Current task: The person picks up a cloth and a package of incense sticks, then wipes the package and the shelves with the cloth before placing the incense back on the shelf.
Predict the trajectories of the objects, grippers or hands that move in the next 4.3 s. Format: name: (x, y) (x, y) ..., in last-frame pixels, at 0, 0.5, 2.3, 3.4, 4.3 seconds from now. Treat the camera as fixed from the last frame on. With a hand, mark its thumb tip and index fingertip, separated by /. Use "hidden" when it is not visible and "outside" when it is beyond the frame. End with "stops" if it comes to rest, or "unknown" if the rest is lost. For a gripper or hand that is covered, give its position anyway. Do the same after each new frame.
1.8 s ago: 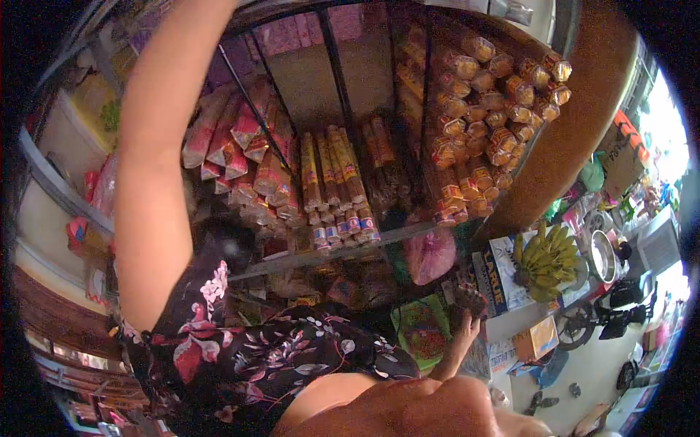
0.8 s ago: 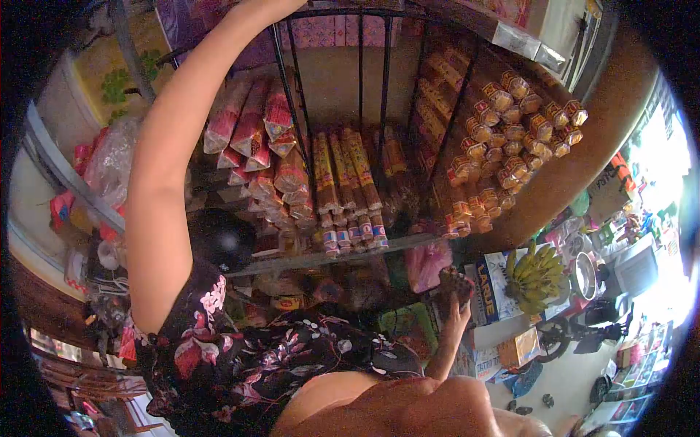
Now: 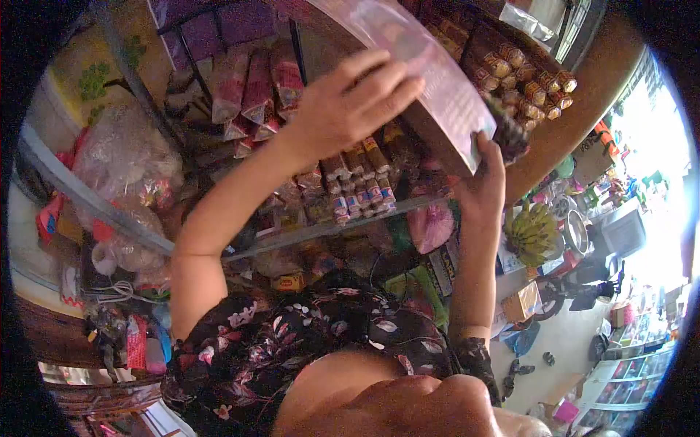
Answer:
dark patterned cloth: (507, 133) (466, 214) (449, 259) (485, 178) (457, 233)
flat pink incense package: (410, 66) (386, 126) (411, 138) (440, 183) (431, 184)
left hand: (384, 99)/(415, 80) (381, 158)/(407, 142) (384, 135)/(425, 140) (418, 182)/(423, 166) (417, 184)/(425, 183)
right hand: (493, 134)/(468, 120) (455, 217)/(440, 204) (436, 253)/(435, 237) (508, 169)/(490, 146) (444, 239)/(437, 235)

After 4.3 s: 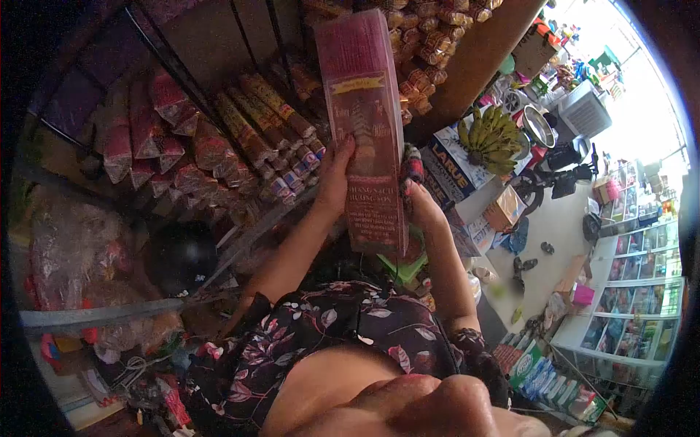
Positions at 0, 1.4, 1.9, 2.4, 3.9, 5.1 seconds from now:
dark patterned cloth: (412, 170) (381, 149) (518, 153) hidden outside (467, 101)
flat pink incense package: (364, 131) (331, 102) (465, 5) hidden outside hidden
left hand: (348, 138)/(357, 132) (343, 143)/(313, 109) outside (363, 17)/outside unknown
right hand: (400, 183)/(392, 179) (371, 172)/(371, 119) (479, 142)/(547, 127) unknown

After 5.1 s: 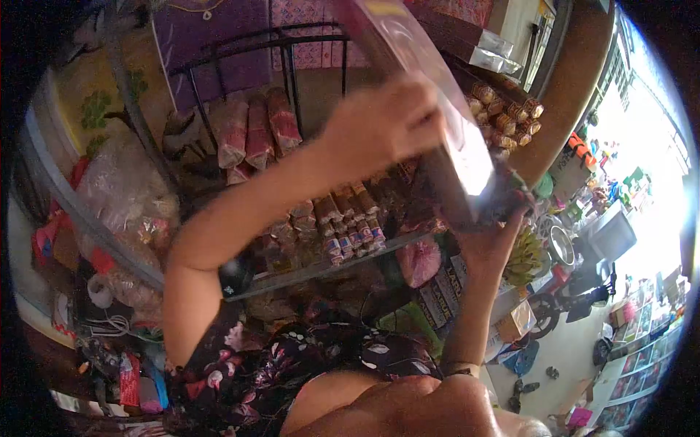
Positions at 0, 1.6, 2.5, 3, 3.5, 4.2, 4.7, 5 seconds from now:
dark patterned cloth: (494, 202) (429, 100) (443, 153) (434, 192) (422, 252) (408, 250) (453, 207) (481, 148)
flat pink incense package: (421, 93) (397, 187) (393, 187) (396, 188) (369, 160) (377, 149) (383, 188) (399, 218)
left hand: (410, 128)/(435, 117) (382, 205)/(382, 185) (363, 192)/(385, 202) (384, 187)/(385, 184) (351, 163)/(358, 156) (373, 174)/(344, 145) (379, 213)/(370, 187) (389, 245)/(380, 208)
right hand: (521, 207)/(490, 178) (409, 129)/(414, 112) (431, 163)/(431, 150) (415, 202)/(417, 188) (408, 258)/(408, 241) (391, 258)/(396, 238) (445, 219)/(453, 193) (473, 152)/(482, 133)

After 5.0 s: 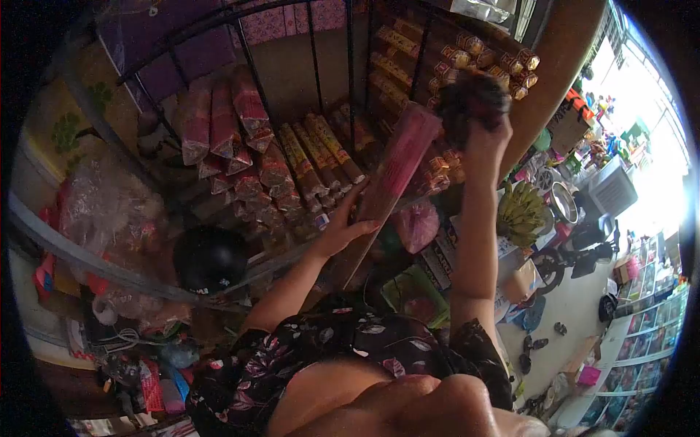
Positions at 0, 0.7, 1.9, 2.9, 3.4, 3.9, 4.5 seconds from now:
dark patterned cloth: (474, 106) (435, 150) (450, 125) hidden (538, 9) (526, 12) (459, 79)
flat pink incense package: (385, 191) (358, 188) (400, 167) hidden outside outside outside
left hand: (377, 222)/(365, 180) (329, 201)/(352, 200) (382, 186)/(385, 157) unknown
right hand: (463, 110)/(473, 88) (423, 154)/(423, 140) (422, 164)/(425, 135) unknown

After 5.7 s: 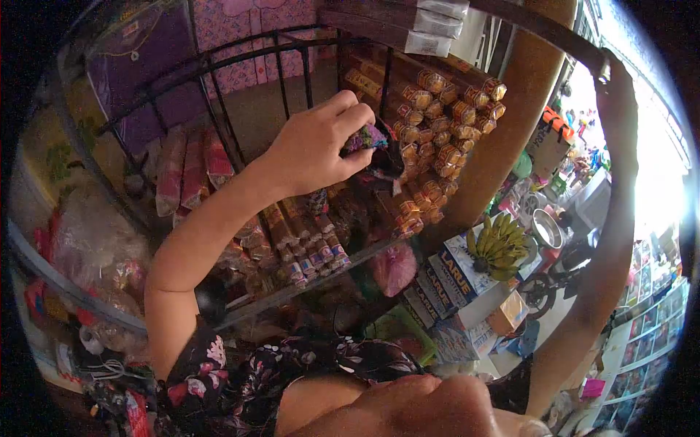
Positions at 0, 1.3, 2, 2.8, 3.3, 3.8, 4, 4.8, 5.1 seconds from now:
dark patterned cloth: (372, 147) (289, 177) (277, 191) (360, 118) (366, 111) (386, 198) (392, 230) (445, 344) (448, 338)
flat pink incense package: (530, 24) (436, 12) (428, 38) (400, 21) (410, 31) hidden hidden hidden hidden
left hand: (368, 151)/(366, 122) (281, 179)/(273, 162) (273, 189)/(265, 173) (377, 71)/(357, 25) (388, 65)/(365, 12) unknown
right hand: (599, 68)/(604, 45) outside outside outside outside unknown

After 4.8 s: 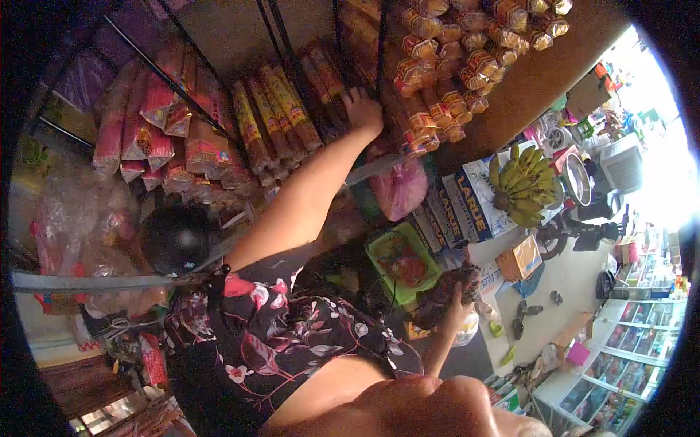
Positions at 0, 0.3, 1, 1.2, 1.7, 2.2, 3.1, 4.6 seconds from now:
dark patterned cloth: (448, 295) (453, 288) (376, 214) (362, 168) (336, 163) (336, 174) (319, 197) (339, 214)
long pink incense package in clear wrap: (355, 93) (353, 95) (325, 129) (331, 148) (316, 164) (319, 154) (309, 134) (327, 123)
left hand: (376, 111)/(368, 103) (384, 112)/(368, 103) (288, 127)/(285, 138) (303, 176)/(299, 183) (293, 239)/(296, 220) (305, 243)/(299, 217) (299, 238)/(292, 213) (275, 203)/(290, 186)
right hand: (461, 283)/(468, 277) (455, 283)/(461, 279) (410, 194)/(390, 188) (361, 180)/(359, 163) (326, 180)/(340, 163) (322, 195)/(337, 175) (314, 229)/(325, 206) (326, 224)/(331, 201)

